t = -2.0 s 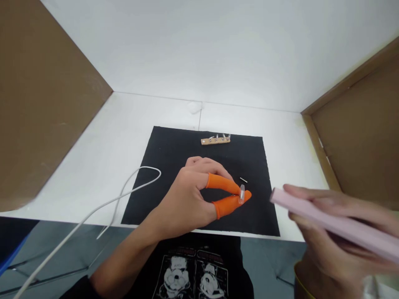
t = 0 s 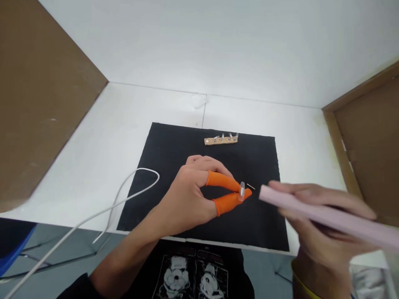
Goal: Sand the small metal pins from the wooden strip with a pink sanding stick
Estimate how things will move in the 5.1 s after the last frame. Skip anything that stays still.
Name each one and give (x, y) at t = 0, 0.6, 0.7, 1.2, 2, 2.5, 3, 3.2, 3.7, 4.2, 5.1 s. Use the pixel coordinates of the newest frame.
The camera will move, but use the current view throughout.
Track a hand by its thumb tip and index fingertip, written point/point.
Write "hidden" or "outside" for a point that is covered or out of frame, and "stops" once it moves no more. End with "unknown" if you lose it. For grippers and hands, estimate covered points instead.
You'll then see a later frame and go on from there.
pink sanding stick: (334, 218) (333, 234) (322, 234) (298, 203) (289, 206) (291, 210) (286, 209) (284, 207) (280, 208) (276, 210) (272, 211)
small metal pin with clear tip: (242, 190) (239, 191) (232, 181) (207, 138) (205, 146) (205, 146) (204, 146) (205, 146) (206, 146) (207, 144) hidden
left hand: (244, 196)/(240, 196) (243, 196)/(238, 198) (234, 184)/(231, 185) (208, 140)/(206, 140) (210, 150)/(206, 140) (210, 154)/(207, 144) (206, 152)/(204, 149) (205, 151)/(204, 150) (207, 148)/(204, 148) (208, 147)/(205, 148) (213, 144)/(214, 145)
right hand: (274, 207)/(293, 201) (267, 213)/(285, 205) (255, 217)/(269, 208) (262, 200)/(270, 192) (260, 202)/(266, 197) (261, 205)/(267, 200) (258, 204)/(264, 199) (258, 204)/(264, 199) (255, 205)/(260, 198) (253, 207)/(256, 201) (250, 209)/(254, 203)

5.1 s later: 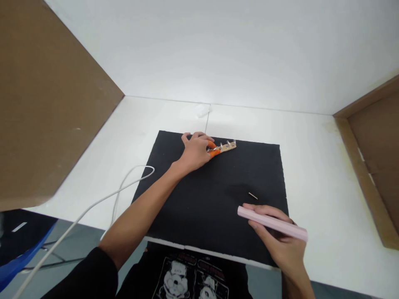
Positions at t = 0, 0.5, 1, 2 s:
pink sanding stick: (272, 223) (271, 224) (273, 226) (276, 237)
small metal pin with clear tip: (216, 148) (216, 153) (216, 160) (210, 182)
left hand: (215, 150)/(216, 152) (212, 152)/(219, 160) (213, 158)/(214, 163) (209, 178)/(211, 178)
right hand: (249, 219)/(254, 212) (248, 220)/(252, 214) (250, 222)/(255, 216) (250, 229)/(256, 225)

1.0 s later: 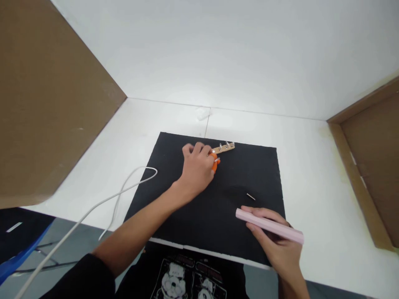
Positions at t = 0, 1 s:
pink sanding stick: (269, 225) (273, 236)
small metal pin with clear tip: (216, 160) (212, 180)
left hand: (213, 160)/(213, 164) (208, 179)/(211, 179)
right hand: (248, 221)/(253, 215) (247, 228)/(254, 224)

